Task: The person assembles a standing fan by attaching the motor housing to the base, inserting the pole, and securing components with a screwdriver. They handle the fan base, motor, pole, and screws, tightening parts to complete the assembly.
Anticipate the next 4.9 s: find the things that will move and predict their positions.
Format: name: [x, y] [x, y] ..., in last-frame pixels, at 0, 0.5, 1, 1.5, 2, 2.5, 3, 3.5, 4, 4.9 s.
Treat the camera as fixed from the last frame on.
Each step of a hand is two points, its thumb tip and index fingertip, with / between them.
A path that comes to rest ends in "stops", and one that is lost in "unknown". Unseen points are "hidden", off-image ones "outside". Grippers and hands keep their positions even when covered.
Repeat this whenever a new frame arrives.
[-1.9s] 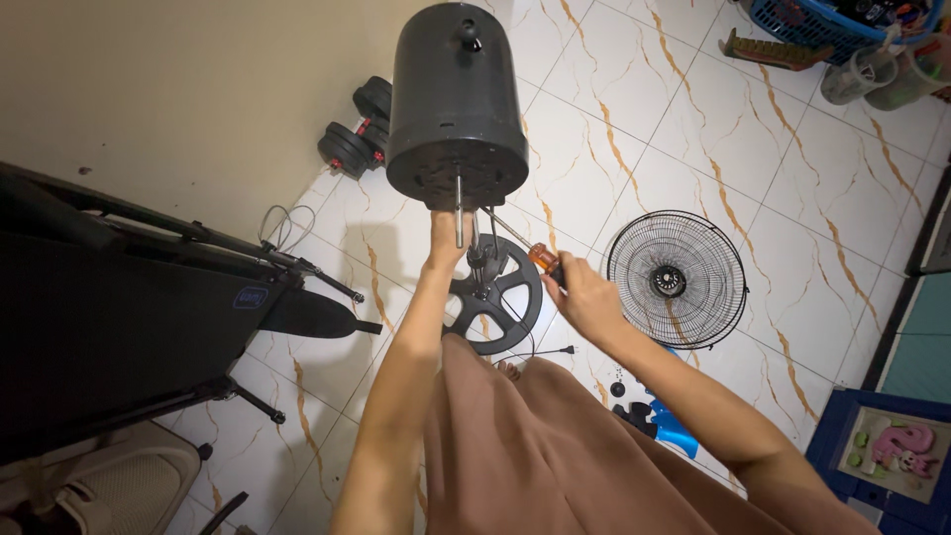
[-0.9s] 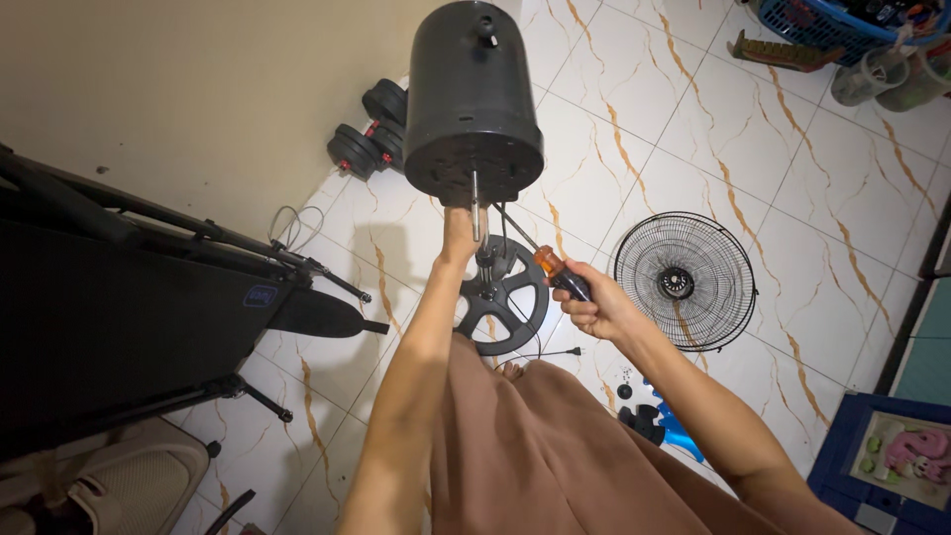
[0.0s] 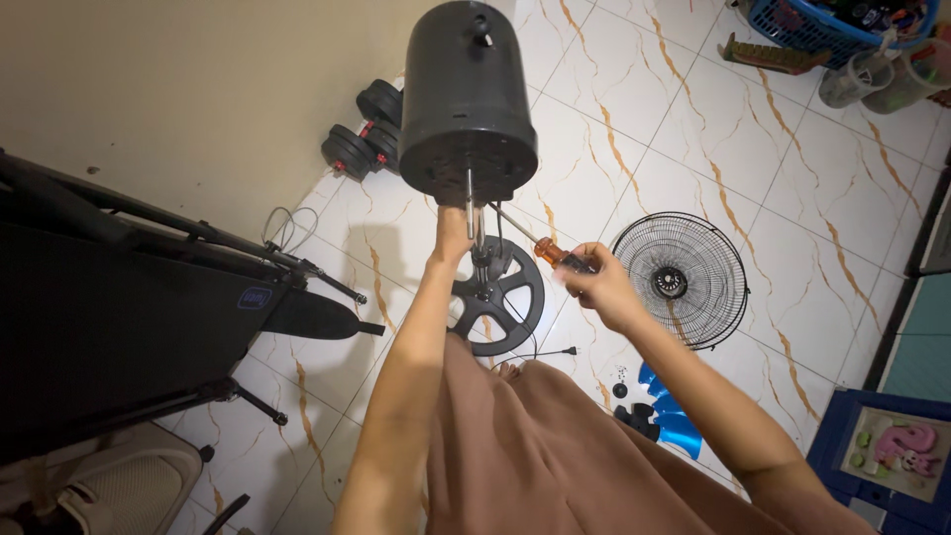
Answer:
screwdriver with orange and black handle: [547, 250] [547, 251] [543, 261] [554, 278] [556, 289] [572, 277] [574, 301] [551, 326] [547, 339] hidden
black fan motor housing: [467, 103] [466, 102] [466, 110] [481, 120] [491, 136] [491, 136] hidden hidden hidden hidden
chrome fan pole on round black base: [481, 235] [481, 235] [481, 235] [481, 235] [481, 235] [481, 235] [481, 235] [481, 235] [481, 235] [457, 265]
black pole locking collar: hidden hidden hidden hidden hidden [502, 232] [502, 232] [502, 232] [502, 232] [514, 204]
left hand: [477, 203]/[477, 191] [478, 203]/[478, 191] [481, 200]/[477, 188] [427, 187]/[444, 170] [396, 234]/[425, 211] [393, 247]/[426, 233] [436, 237]/[458, 231] [438, 239]/[456, 235] [448, 212]/[461, 200] [522, 192]/[513, 202]
right hand: [568, 260]/[572, 256] [568, 254]/[557, 268] [557, 265]/[560, 267] [569, 287]/[551, 285] [555, 305]/[548, 291] [557, 288]/[558, 276] [563, 302]/[571, 309] [546, 321]/[554, 331] [568, 266]/[573, 262] [485, 231]/[488, 222]

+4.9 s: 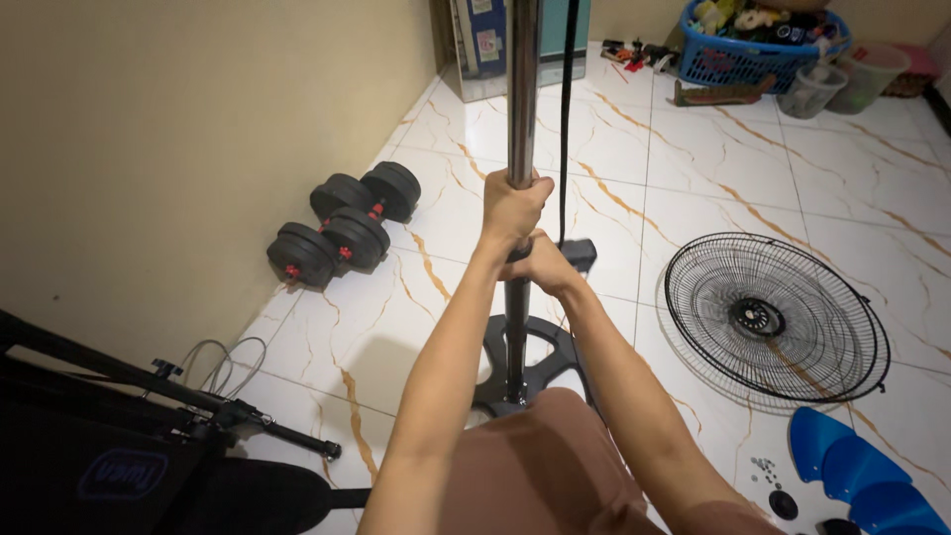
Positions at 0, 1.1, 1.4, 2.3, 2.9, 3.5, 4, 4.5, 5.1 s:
black pole locking collar: [519, 251] [521, 250] [518, 255] [525, 274] [525, 264] [523, 263] stops
left hand: [547, 180]/[537, 199] [532, 170]/[527, 191] [529, 172]/[524, 194] [525, 154]/[536, 162] [495, 147]/[520, 168] [492, 152]/[518, 172] [484, 147]/[508, 171] stops
right hand: [498, 273]/[498, 261] [493, 263]/[501, 242] [486, 258]/[501, 246] [500, 275]/[525, 251] [495, 258]/[525, 242] [498, 270]/[505, 248] [505, 268]/[518, 240] [505, 277]/[514, 241] [502, 273]/[512, 244]

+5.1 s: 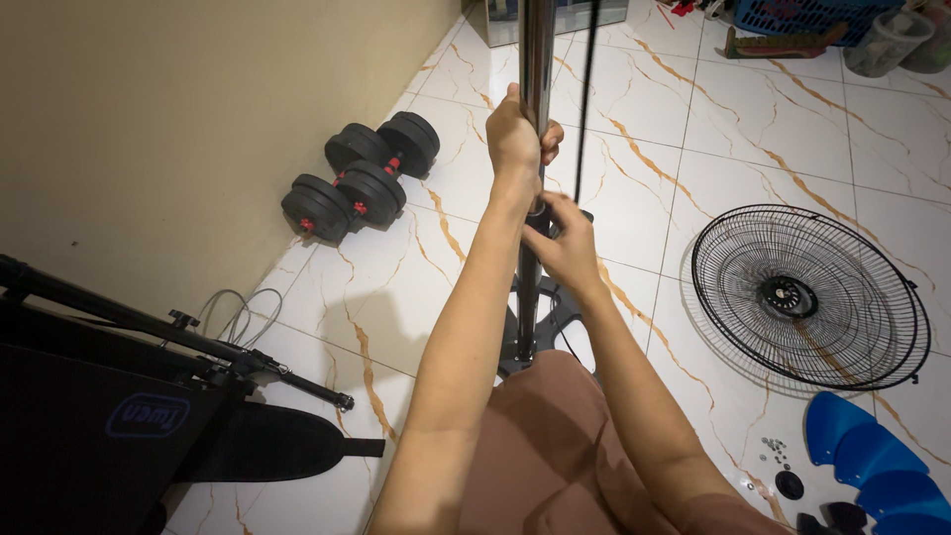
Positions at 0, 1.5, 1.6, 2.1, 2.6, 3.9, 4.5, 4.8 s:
chrome fan pole on round black base: [535, 129] [541, 129] [543, 126] [532, 132] [537, 124] [555, 115] [547, 118] [550, 120]
black pole locking collar: [538, 220] [540, 225] [539, 226] [535, 226] [539, 223] [555, 207] [547, 211] [554, 206]
left hand: [510, 85]/[532, 112] [513, 84]/[540, 113] [515, 81]/[542, 114] [504, 89]/[531, 113] [509, 80]/[535, 112] [531, 88]/[555, 119] [518, 98]/[543, 128] [522, 95]/[544, 125]
right hand: [521, 226]/[534, 196] [526, 244]/[543, 198] [519, 246]/[524, 193] [526, 244]/[530, 201] [524, 234]/[537, 202] [529, 226]/[533, 206] [516, 206]/[511, 190] [524, 219]/[516, 200]

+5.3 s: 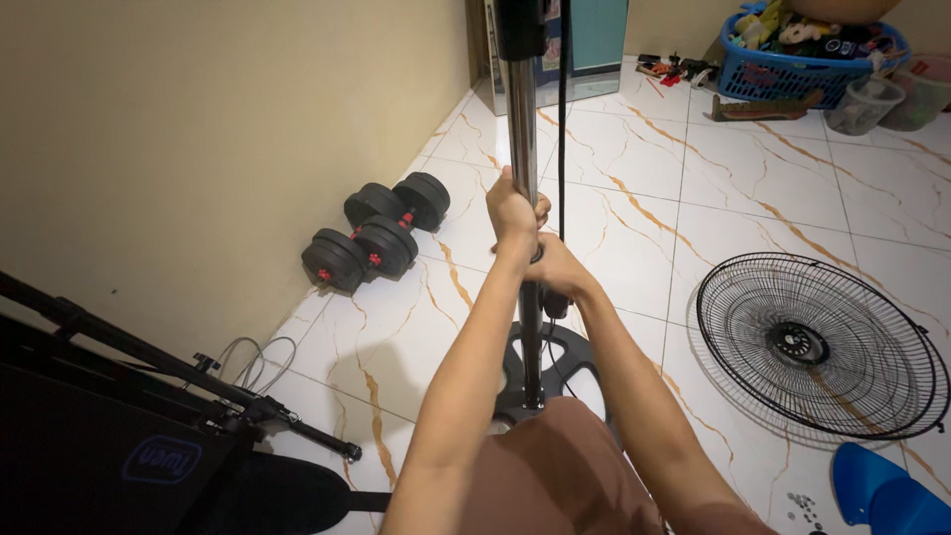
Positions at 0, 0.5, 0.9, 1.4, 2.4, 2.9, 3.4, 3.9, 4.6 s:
chrome fan pole on round black base: [525, 181] [523, 184] [528, 175] [536, 185] [527, 183] [528, 179] [518, 181] [526, 190] [600, 130]
black pole locking collar: [535, 256] [536, 255] [536, 257] [539, 270] hidden hidden hidden hidden [592, 233]
left hand: [502, 167]/[525, 192] [495, 163]/[519, 187] [512, 158]/[536, 193] [527, 161]/[541, 209] [525, 161]/[542, 212] [530, 163]/[540, 212] [522, 162]/[537, 216] [530, 170]/[542, 217] [452, 170]/[509, 166]
right hand: [511, 272]/[502, 257] [507, 270]/[508, 263] [500, 257]/[508, 254] [510, 277]/[501, 262] [505, 282]/[499, 249] [502, 265]/[521, 249] [501, 271]/[511, 265] [502, 266]/[522, 248] [575, 241]/[552, 239]

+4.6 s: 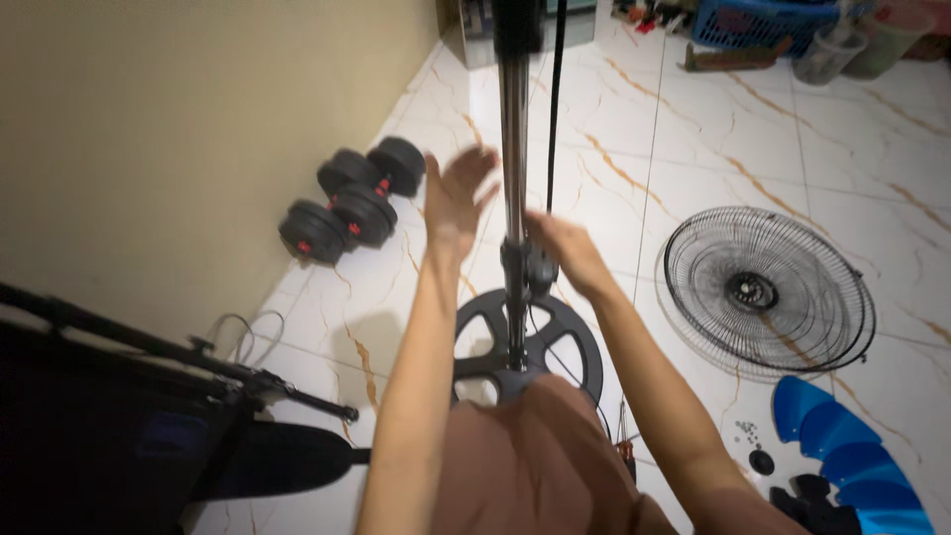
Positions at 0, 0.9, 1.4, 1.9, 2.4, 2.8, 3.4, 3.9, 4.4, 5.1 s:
black fan motor housing: hidden outside outside [422, 113] stops
round metal disc with bolt: hidden hidden hidden hidden outside outside outside outside outside [800, 494]
left hand: [425, 156]/[480, 146] outside outside [293, 245]/[381, 233] [756, 434]/[803, 463] [863, 467]/[917, 508] [792, 489]/[809, 518] outside outside [766, 492]/[766, 483]
right hand: [545, 217]/[526, 213] outside outside/[553, 11] [886, 178]/[758, 155] outside outside outside outside outside outside

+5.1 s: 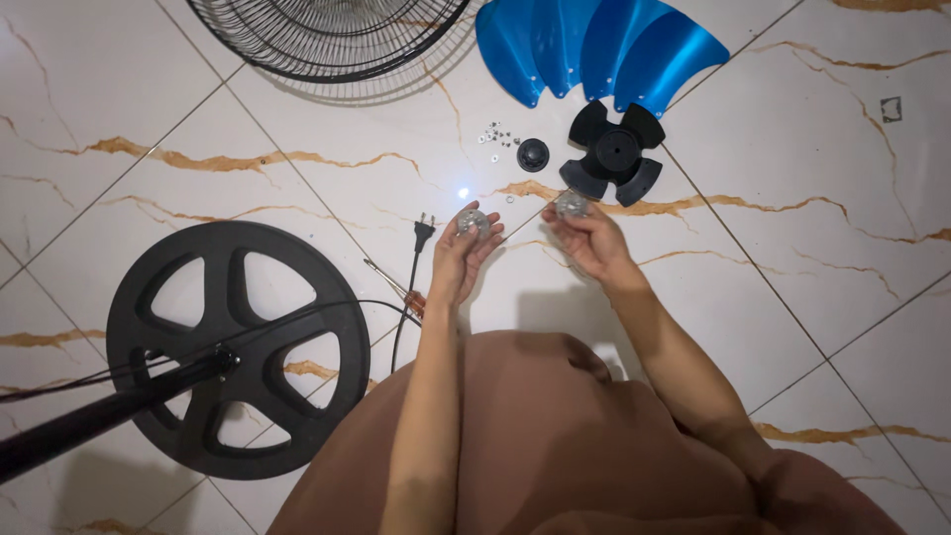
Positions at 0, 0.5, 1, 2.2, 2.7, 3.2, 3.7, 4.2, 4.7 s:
round metal disc with bolt: [474, 224] [443, 235] [429, 236] hidden hidden hidden hidden hidden hidden
perforated silver metal disc: [571, 205] [438, 260] [416, 246] hidden hidden hidden hidden hidden hidden
left hand: [474, 226]/[477, 204] [440, 239]/[454, 210] [420, 243]/[439, 217] [59, 385]/[131, 234] unknown
right hand: [571, 211]/[562, 199] [492, 242]/[490, 235] [510, 194]/[507, 185] [378, 249]/[339, 227] unknown

